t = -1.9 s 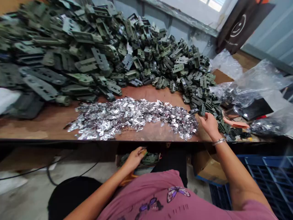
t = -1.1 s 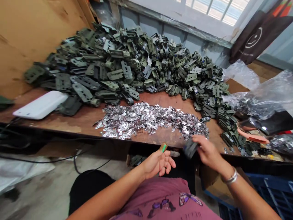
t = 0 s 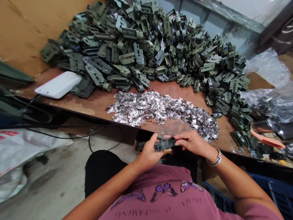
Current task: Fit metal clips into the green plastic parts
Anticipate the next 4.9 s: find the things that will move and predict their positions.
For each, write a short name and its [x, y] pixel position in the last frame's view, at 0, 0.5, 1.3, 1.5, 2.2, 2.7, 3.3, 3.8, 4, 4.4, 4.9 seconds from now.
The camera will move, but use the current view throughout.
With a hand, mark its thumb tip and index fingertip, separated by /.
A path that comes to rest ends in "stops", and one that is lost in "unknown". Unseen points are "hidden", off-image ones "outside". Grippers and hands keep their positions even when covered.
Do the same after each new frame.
green plastic part: [165, 144] [163, 150] [164, 151] [164, 152] [163, 152] [158, 148] [147, 149] [149, 151] [153, 151] [158, 148] [155, 146]
small metal clip: hidden hidden hidden hidden hidden hidden hidden [166, 124] [165, 122] [161, 138] hidden
left hand: [171, 150]/[168, 140] [170, 156]/[166, 146] [170, 158]/[167, 148] [169, 158]/[167, 149] [168, 158]/[166, 149] [165, 153]/[159, 144] [152, 143]/[155, 138] [156, 140]/[154, 141] [159, 141]/[157, 141] [163, 147]/[162, 139] [161, 148]/[159, 142]
right hand: [175, 142]/[173, 144] [176, 148]/[171, 148] [177, 150]/[173, 149] [176, 151]/[173, 151] [175, 154]/[170, 151] [168, 144]/[166, 139] [162, 126]/[161, 126] [172, 126]/[171, 125] [168, 123]/[167, 124] [162, 138]/[164, 137] [159, 142]/[157, 144]

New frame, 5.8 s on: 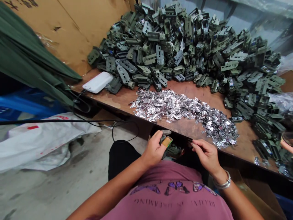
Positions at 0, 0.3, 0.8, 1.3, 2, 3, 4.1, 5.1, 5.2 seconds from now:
green plastic part: hidden hidden hidden [257, 127] [177, 143] [179, 143] [172, 147] [165, 144] [165, 144]
left hand: [168, 139]/[166, 144] [160, 134]/[161, 142] [173, 135]/[170, 139] [177, 145]/[175, 149] [184, 148]/[179, 144] [181, 160]/[180, 139] [178, 153]/[176, 142] [170, 139]/[171, 135] [170, 140]/[169, 135]
right hand: [194, 145]/[191, 143] [223, 135]/[223, 132] [244, 125]/[241, 117] [247, 127]/[250, 123] [209, 134]/[204, 134] [181, 154]/[181, 142] [186, 147]/[181, 147] [176, 123]/[174, 124] [177, 120]/[175, 121]

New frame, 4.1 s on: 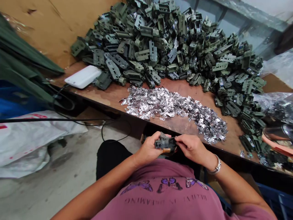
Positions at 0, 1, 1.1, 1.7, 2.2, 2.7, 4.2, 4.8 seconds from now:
green plastic part: [165, 144] [158, 141] [158, 141] [161, 144] [163, 143] [163, 145] [171, 136] [175, 138]
small metal clip: hidden hidden hidden hidden [177, 126] [176, 126] [184, 126] [187, 127]
left hand: [171, 150]/[169, 139] [163, 136]/[164, 132] [162, 137]/[162, 132] [167, 136]/[165, 136] [170, 138]/[168, 136] [171, 139]/[169, 136] [180, 129]/[182, 131] [174, 141]/[179, 139]
right hand: [178, 143]/[174, 144] [169, 121]/[167, 122] [170, 118]/[168, 119] [176, 121]/[176, 122] [181, 126]/[182, 122] [178, 125]/[178, 127] [184, 128]/[185, 125] [188, 127]/[190, 123]

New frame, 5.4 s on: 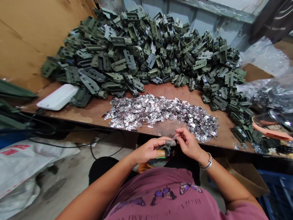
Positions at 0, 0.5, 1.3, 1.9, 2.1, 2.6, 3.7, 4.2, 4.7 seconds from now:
green plastic part: [165, 151] [156, 159] [159, 165] [157, 177] [156, 183] [153, 204] [159, 179] [156, 177] [153, 176]
small metal clip: [175, 137] [174, 139] [178, 146] [178, 154] [178, 160] hidden hidden hidden hidden
left hand: [168, 155]/[175, 149] [158, 150]/[172, 145] [161, 157]/[176, 153] [158, 168]/[176, 162] [157, 171]/[175, 166] [155, 191]/[175, 180] [164, 183]/[177, 168] [158, 183]/[174, 172] [159, 183]/[173, 169]
right hand: [177, 137]/[175, 132] [176, 140]/[180, 133] [179, 148]/[183, 136] [179, 159]/[175, 155] [180, 165]/[179, 164] [178, 182]/[176, 174] [176, 159]/[177, 161] [174, 165]/[173, 162] [172, 160]/[172, 163]

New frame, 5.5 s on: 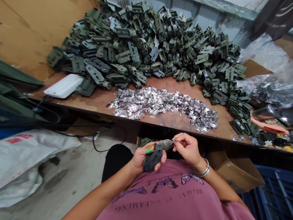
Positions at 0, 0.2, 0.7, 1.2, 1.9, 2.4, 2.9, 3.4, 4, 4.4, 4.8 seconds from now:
green plastic part: [152, 159] [153, 160] [150, 159] [151, 166] [148, 163] stops
left hand: [154, 147]/[168, 147] [155, 147]/[167, 148] [149, 146]/[166, 146] [156, 166]/[168, 163] [149, 151]/[166, 149] [147, 151]/[165, 148] [151, 158]/[168, 153] [147, 151]/[166, 150] [147, 156]/[166, 153] [147, 152]/[166, 151] [147, 152]/[165, 151]
right hand: [174, 141]/[176, 143] [174, 142]/[177, 143] [176, 136]/[172, 135] [171, 149]/[172, 152] [174, 149]/[172, 149] [173, 151]/[171, 144] [171, 148]/[174, 158] [171, 151]/[174, 155] [170, 147]/[171, 157] [173, 149]/[171, 153] [171, 154]/[169, 151]

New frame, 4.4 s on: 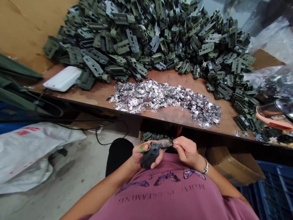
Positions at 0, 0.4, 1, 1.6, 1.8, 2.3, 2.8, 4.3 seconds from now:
green plastic part: [150, 157] [149, 157] [151, 158] [150, 153] [153, 151] [149, 151] [147, 142] [150, 137]
left hand: [148, 146]/[168, 146] [148, 146]/[166, 145] [150, 148]/[169, 146] [150, 143]/[160, 146] [154, 140]/[163, 143] [153, 141]/[166, 136] [152, 130]/[156, 130] [155, 134]/[157, 124]
right hand: [175, 144]/[172, 147] [172, 149]/[170, 146] [174, 144]/[173, 151] [203, 143]/[201, 140] [200, 144]/[199, 144] [168, 134]/[168, 132] [176, 117]/[171, 116] [165, 121]/[163, 118]

